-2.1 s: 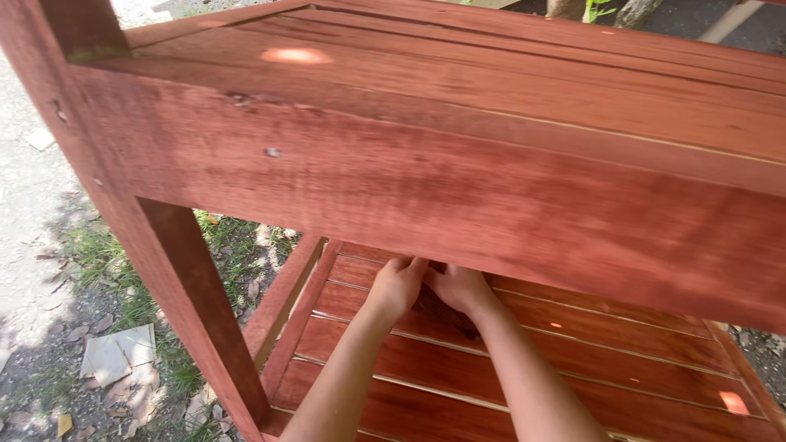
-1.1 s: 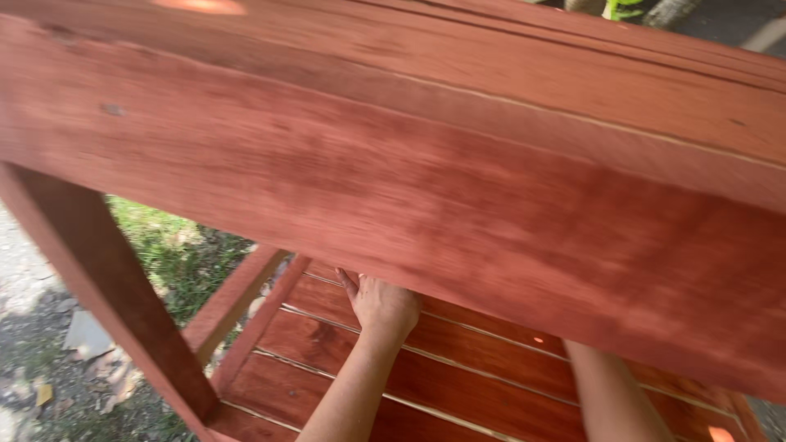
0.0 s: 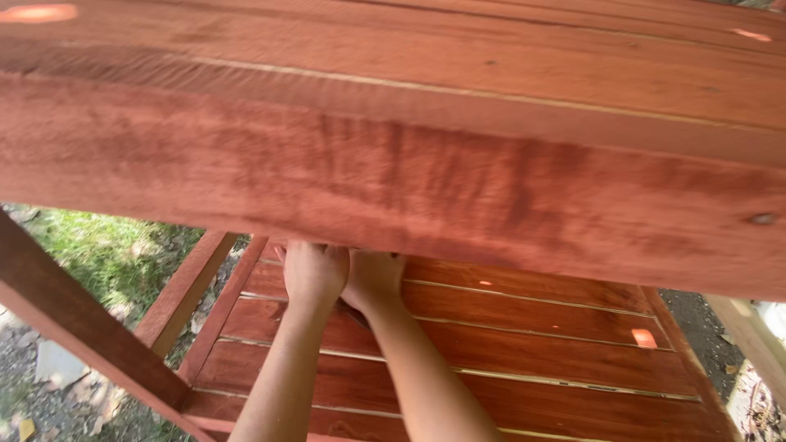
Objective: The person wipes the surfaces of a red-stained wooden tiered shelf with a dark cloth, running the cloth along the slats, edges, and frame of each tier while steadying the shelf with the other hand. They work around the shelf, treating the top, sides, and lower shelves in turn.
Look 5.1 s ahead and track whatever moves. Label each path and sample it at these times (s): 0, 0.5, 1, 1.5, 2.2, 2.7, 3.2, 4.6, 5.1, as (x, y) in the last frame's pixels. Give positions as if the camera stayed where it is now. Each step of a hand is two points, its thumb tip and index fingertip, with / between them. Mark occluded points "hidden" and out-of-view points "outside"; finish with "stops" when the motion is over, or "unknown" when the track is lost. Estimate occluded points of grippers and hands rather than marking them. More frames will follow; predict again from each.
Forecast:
dark brown cloth: hidden (625, 335) hidden hidden hidden (604, 311) (378, 268) (323, 350) (507, 363)
left hand: (337, 230)/(329, 222) (391, 264)/(381, 244) (285, 276)/(283, 264) (322, 280)/(319, 274) (290, 287)/(289, 271) (379, 269)/(369, 256) (353, 274)/(327, 242) (266, 334)/(268, 300) (238, 351)/(250, 315)
right hand: (325, 256)/(342, 224) (617, 266)/(622, 259) (289, 245)/(300, 238) (530, 250)/(539, 248) (326, 205)/(337, 193) (601, 238)/(612, 228) (345, 270)/(350, 246) (344, 387)/(336, 345) (517, 396)/(511, 355)

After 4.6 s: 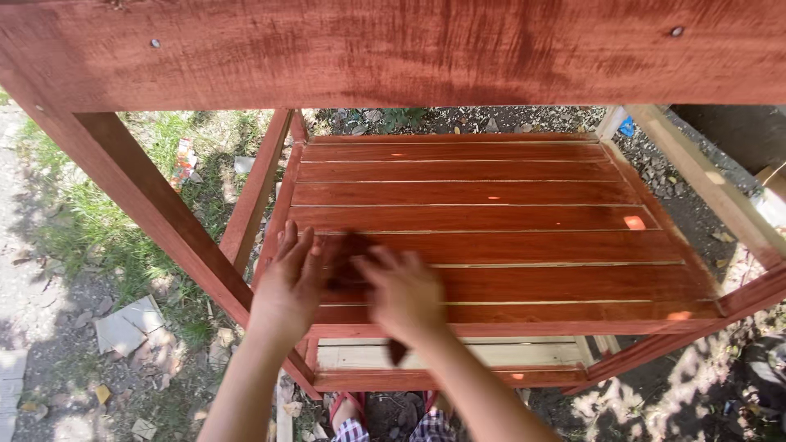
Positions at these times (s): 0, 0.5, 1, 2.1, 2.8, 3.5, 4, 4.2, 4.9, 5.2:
dark brown cloth: (359, 270) (519, 260) (299, 271) (300, 236) (378, 223) (371, 222) (372, 217) (391, 226) (348, 234) (342, 236)
left hand: (314, 251)/(308, 227) (296, 262)/(297, 238) (241, 243)/(263, 221) (304, 292)/(284, 260) (308, 283)/(294, 251) (304, 285)/(294, 256) (327, 277)/(311, 247) (329, 297)/(313, 263) (310, 304)/(289, 269) (321, 300)/(297, 266)
right hand: (382, 296)/(369, 265) (529, 285)/(522, 253) (282, 319)/(263, 288) (284, 246)/(287, 224) (297, 239)/(288, 233) (309, 226)/(309, 221) (322, 232)/(315, 209) (354, 240)/(340, 208) (294, 265)/(283, 233) (341, 270)/(326, 225)

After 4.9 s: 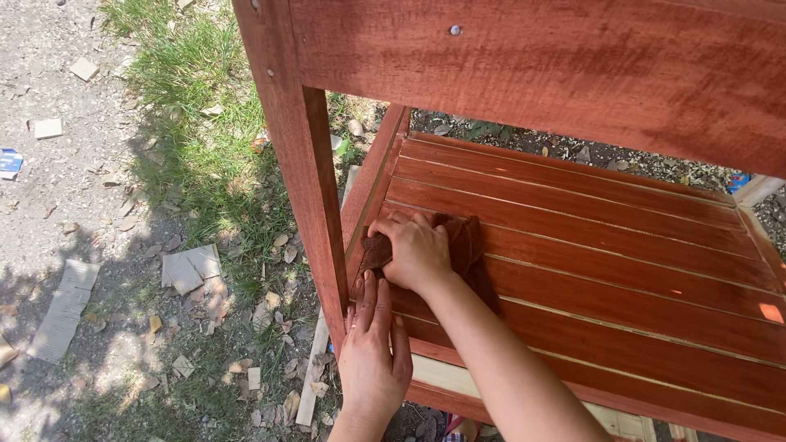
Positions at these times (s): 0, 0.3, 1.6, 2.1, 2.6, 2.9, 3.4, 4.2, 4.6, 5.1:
dark brown cloth: (440, 252) (434, 253) (365, 267) (367, 278) (368, 280) (366, 284) (378, 218) (379, 241) (395, 206) (412, 168)
left hand: (395, 321)/(381, 279) (407, 321)/(391, 279) (285, 284)/(280, 263) (283, 272)/(282, 251) (293, 264)/(302, 246) (284, 262)/(302, 245) (293, 218)/(314, 208) (396, 316)/(393, 303) (422, 254)/(416, 215) (415, 244)/(413, 213)
right hand: (378, 270)/(375, 235) (425, 288)/(419, 236) (365, 269)/(371, 236) (346, 278)/(362, 250) (351, 277)/(369, 252) (365, 282)/(373, 251) (397, 165)/(408, 161) (392, 222)/(396, 202) (436, 105)/(422, 96) (424, 108)/(427, 99)

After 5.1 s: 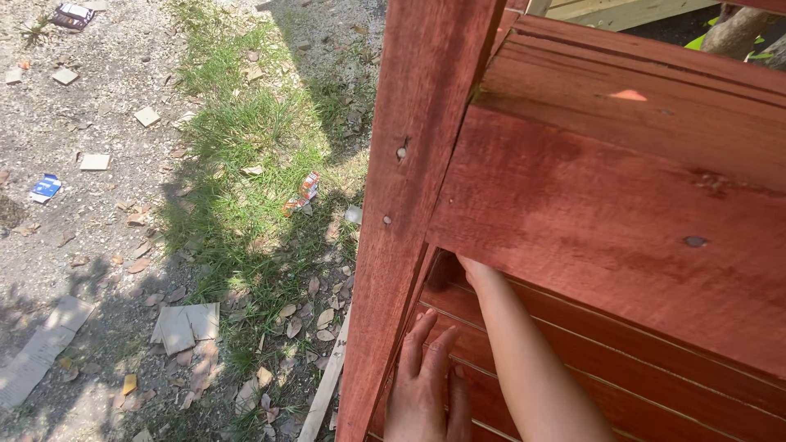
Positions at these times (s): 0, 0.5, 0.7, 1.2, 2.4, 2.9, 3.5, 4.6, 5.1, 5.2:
dark brown cloth: (445, 268) (454, 274) (458, 277) (468, 284) (417, 411) (382, 365) (374, 395) outside outside outside
left hand: (451, 373)/(452, 333) (475, 332)/(473, 291) (482, 330)/(485, 308) (484, 352)/(488, 315) outside outside outside/(251, 422) outside outside outside
right hand: (466, 211)/(468, 202) (507, 212)/(499, 200) (481, 222)/(473, 213) (464, 251)/(456, 244) (416, 384)/(401, 368) (385, 314)/(426, 266) (376, 373)/(404, 325) outside outside outside

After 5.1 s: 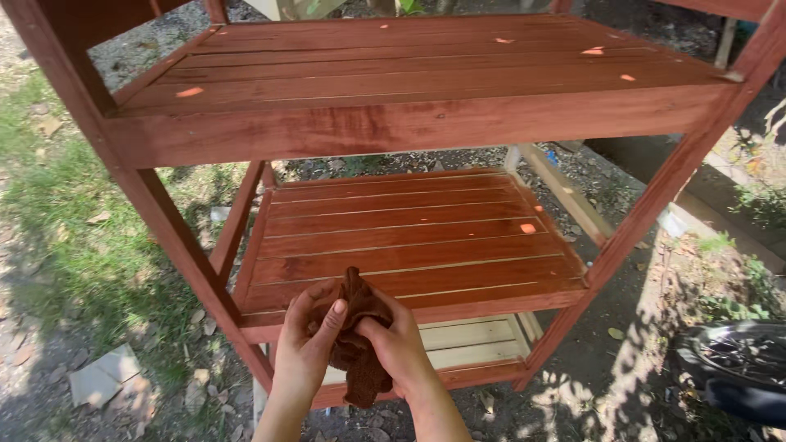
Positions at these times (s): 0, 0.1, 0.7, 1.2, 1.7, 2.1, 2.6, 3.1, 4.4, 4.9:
dark brown cloth: (357, 336) (394, 327) (595, 242) (634, 193) (580, 275) (578, 298) (585, 289) (540, 229) (556, 210) (565, 246)
left hand: (340, 303)/(332, 284) (401, 303)/(382, 269) (612, 223)/(587, 211) (646, 202)/(621, 162) (588, 293)/(572, 243) (592, 283)/(570, 270) (590, 271)/(570, 266) (543, 221)/(539, 219) (560, 209)/(554, 208) (568, 249)/(562, 237)
right hand: (359, 320)/(351, 295) (405, 300)/(391, 276) (633, 293)/(628, 264) (667, 295)/(657, 281) (661, 255)/(659, 214) (654, 277)/(645, 252) (639, 286)/(629, 261) (629, 285)/(617, 261) (605, 310)/(600, 301) (593, 315)/(588, 309)

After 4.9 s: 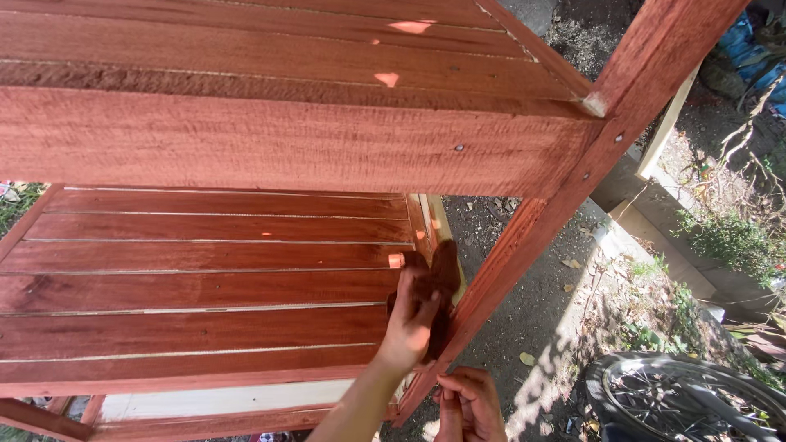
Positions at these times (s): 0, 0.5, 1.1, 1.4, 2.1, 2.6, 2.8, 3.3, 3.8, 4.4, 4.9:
dark brown cloth: (434, 292) (435, 283) (382, 276) (321, 292) (431, 260) (415, 271) (410, 275) hidden hidden hidden hidden
left hand: (437, 296)/(432, 280) (439, 284)/(431, 269) (317, 238)/(367, 233) (255, 263)/(293, 243) (426, 242)/(421, 226) (395, 191)/(391, 184) (409, 231)/(408, 222) (368, 193)/(364, 187) (365, 204)/(362, 197) stops
right hand: (450, 386)/(445, 377) (425, 385)/(420, 376) (432, 331)/(414, 294) (386, 295)/(394, 261) (435, 359)/(436, 335) (385, 331)/(397, 303) (382, 330)/(392, 303) (366, 325)/(373, 313) (387, 305)/(394, 269) (397, 321)/(399, 290) (388, 318)/(394, 288)

